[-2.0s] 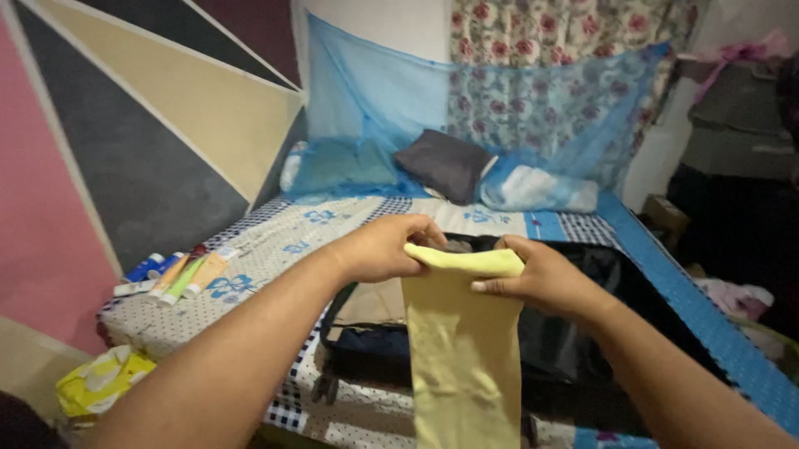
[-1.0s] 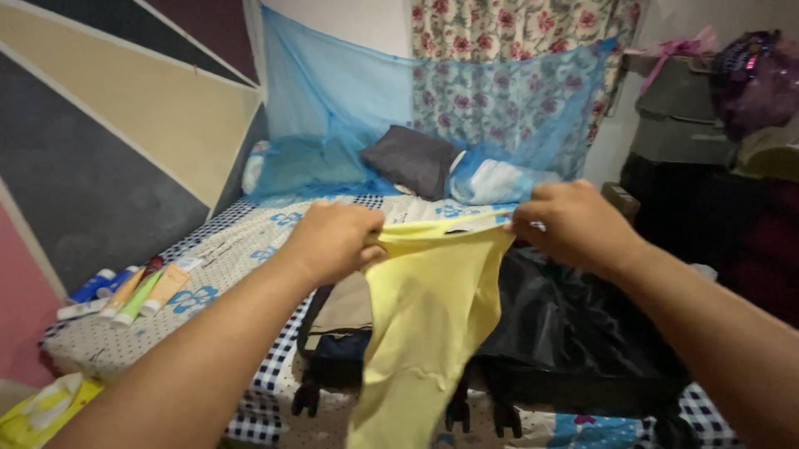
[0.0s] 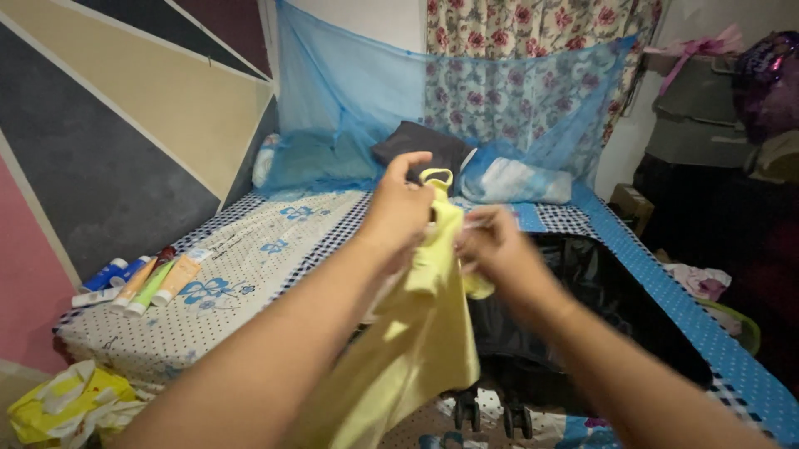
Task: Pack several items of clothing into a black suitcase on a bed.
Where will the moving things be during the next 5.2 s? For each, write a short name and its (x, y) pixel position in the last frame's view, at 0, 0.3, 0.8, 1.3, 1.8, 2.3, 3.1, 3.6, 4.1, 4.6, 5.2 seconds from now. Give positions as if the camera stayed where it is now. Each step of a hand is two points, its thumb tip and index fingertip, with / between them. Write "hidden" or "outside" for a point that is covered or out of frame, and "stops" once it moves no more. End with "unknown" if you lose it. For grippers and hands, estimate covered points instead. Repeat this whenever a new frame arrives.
yellow halter top: (418, 324) (441, 313) (491, 297) (470, 331) (432, 326) (460, 288) (446, 297) (422, 273) (448, 294) (449, 265) (458, 296)
left hand: (436, 186)/(436, 154) (459, 174)/(456, 145) (472, 389)/(459, 344) (422, 264)/(430, 265) (350, 267)/(350, 279) (352, 231)/(352, 212) (348, 191)/(355, 184) (337, 176)/(345, 168) (332, 208)/(335, 201) (338, 204)/(339, 194) (341, 237)/(332, 214)
right hand: (460, 236)/(469, 214) (473, 232)/(459, 222) (531, 176)/(496, 178) (525, 209)/(484, 237) (528, 261)/(529, 248) (552, 198)/(544, 189) (543, 285)/(533, 281) (557, 235)/(551, 222) (574, 239)/(566, 227) (590, 224)/(588, 213) (587, 231)/(585, 225)

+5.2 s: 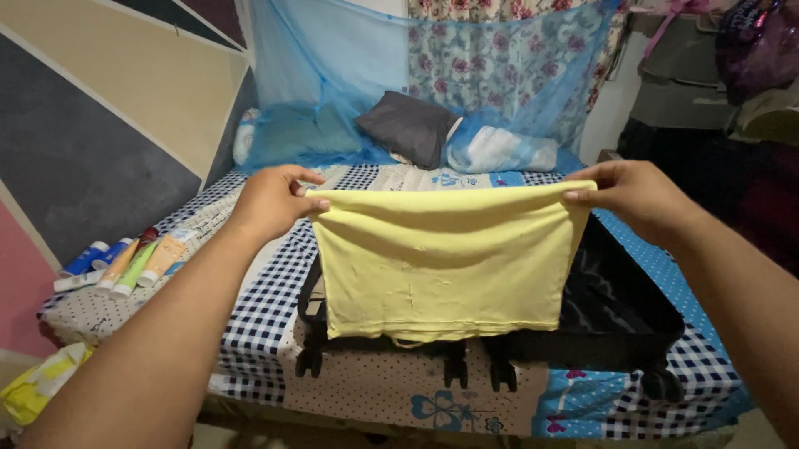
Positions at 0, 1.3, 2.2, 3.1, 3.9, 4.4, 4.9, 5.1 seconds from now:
yellow halter top: (446, 262) (451, 290) (462, 295) (421, 256) (391, 255) (400, 293) (405, 306) (403, 303)
left hand: (326, 209)/(316, 187) (436, 214)/(430, 220) (421, 277)/(418, 252) (371, 209)/(371, 198) (355, 225)/(356, 219) (381, 321)/(374, 309) (378, 290)/(360, 292) (377, 287)/(362, 275)
right hand: (568, 192)/(568, 187) (474, 207)/(473, 211) (478, 223)/(467, 217) (473, 191)/(471, 188) (427, 225)/(426, 220) (451, 305)/(439, 300) (419, 277)/(426, 271) (418, 275)/(429, 272)

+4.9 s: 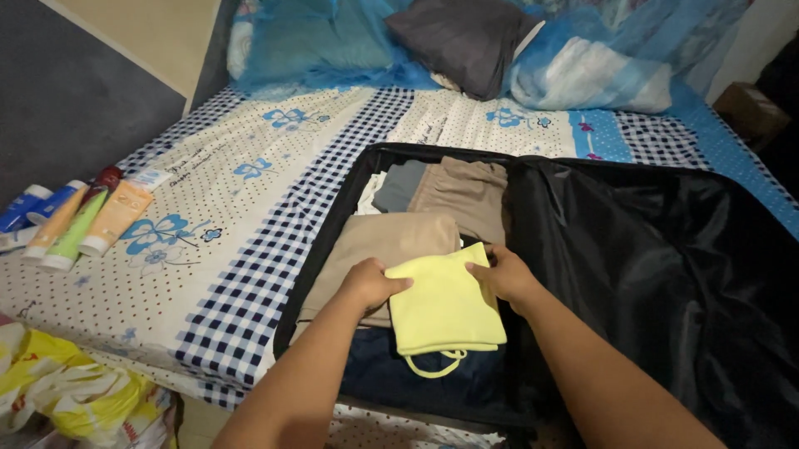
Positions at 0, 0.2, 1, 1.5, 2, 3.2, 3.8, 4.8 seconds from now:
yellow halter top: (444, 303) (442, 303) (470, 374) (458, 336) (462, 326) (457, 334) stops
left hand: (409, 280)/(385, 276) (407, 280)/(389, 258) (434, 374)/(430, 356) (422, 310)/(403, 298) (427, 290)/(411, 263) (449, 304)/(425, 276) (460, 328)/(444, 311) (440, 377)/(440, 287)
right hand: (467, 265)/(476, 254) (466, 265)/(481, 258) (515, 376)/(510, 332) (511, 328)/(507, 308) (504, 308)/(512, 287) (498, 385)/(480, 300) (460, 353)/(473, 318) (494, 381)/(487, 300)

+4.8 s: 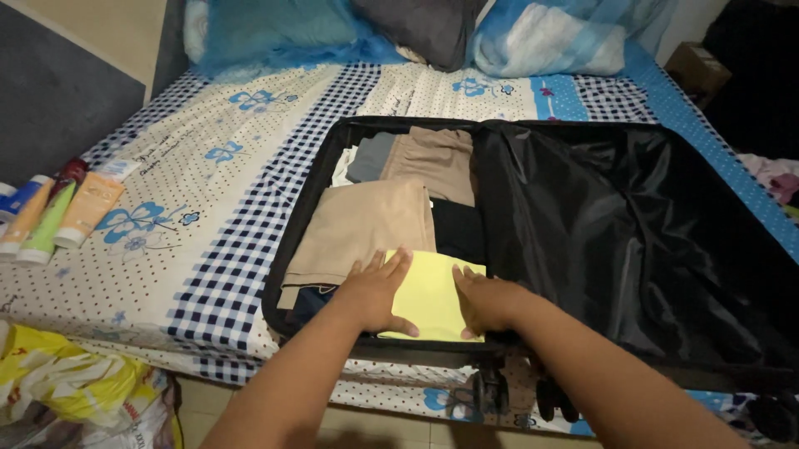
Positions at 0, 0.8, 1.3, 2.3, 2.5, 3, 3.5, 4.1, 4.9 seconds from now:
yellow halter top: (431, 297) (427, 295) (431, 296) (430, 284) (432, 286) (421, 286) (427, 286) (424, 288) (404, 337)
left hand: (414, 340)/(410, 254) (393, 343)/(397, 252) (392, 340)/(392, 255) (395, 329)/(393, 245) (396, 329)/(393, 245) (395, 334)/(392, 248) (396, 329)/(395, 247) (395, 328)/(395, 246) (383, 301)/(352, 252)
right hand: (467, 339)/(457, 264) (475, 329)/(452, 265) (504, 252)/(526, 241) (464, 292)/(466, 274) (472, 327)/(484, 328) (453, 341)/(448, 263) (449, 341)/(449, 262) (451, 344)/(447, 264) (450, 318)/(466, 251)

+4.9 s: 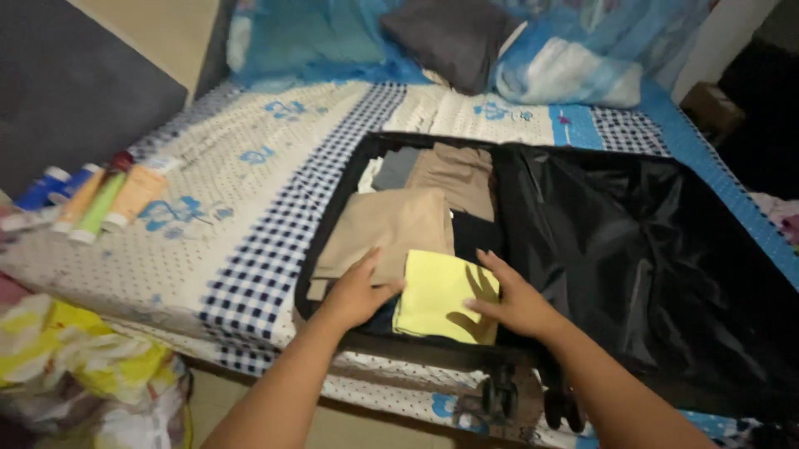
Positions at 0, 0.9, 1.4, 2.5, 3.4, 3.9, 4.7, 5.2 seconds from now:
leopard print shirt: hidden hidden outside outside outside outside (110, 272) (444, 280)
left hand: (402, 300)/(376, 253) outside/(96, 268) outside unknown
right hand: (465, 318)/(481, 258) (532, 241)/(458, 208) (410, 232)/(347, 203) outside outside outside (79, 353)/(10, 349) (441, 278)/(413, 263)

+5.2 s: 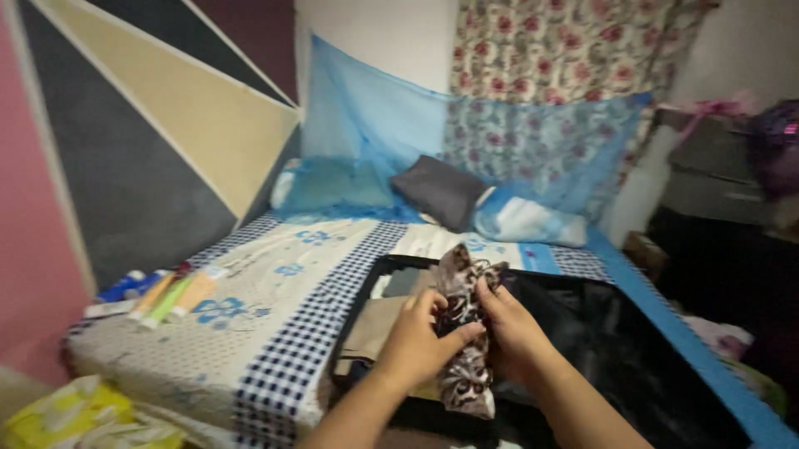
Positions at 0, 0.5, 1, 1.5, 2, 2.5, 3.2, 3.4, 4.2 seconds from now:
leopard print shirt: (466, 331) (517, 350) (543, 368) (539, 342) (487, 312) (482, 340) (477, 354) (465, 371) (487, 394)
left hand: (471, 325)/(442, 306) (473, 320)/(484, 306) (525, 296)/(489, 270) (503, 247)/(515, 234) (447, 214)/(435, 186) (349, 218)/(361, 209) (410, 234)/(419, 247) (394, 276)/(393, 280) (494, 254)/(496, 257)
right hand: (481, 280)/(465, 282) (608, 283)/(568, 292) (604, 258)/(579, 271) (580, 285)/(579, 241) (665, 240)/(661, 225) (689, 266)/(678, 254) (648, 283)/(654, 272) (629, 283)/(638, 284) (485, 321)/(479, 324)

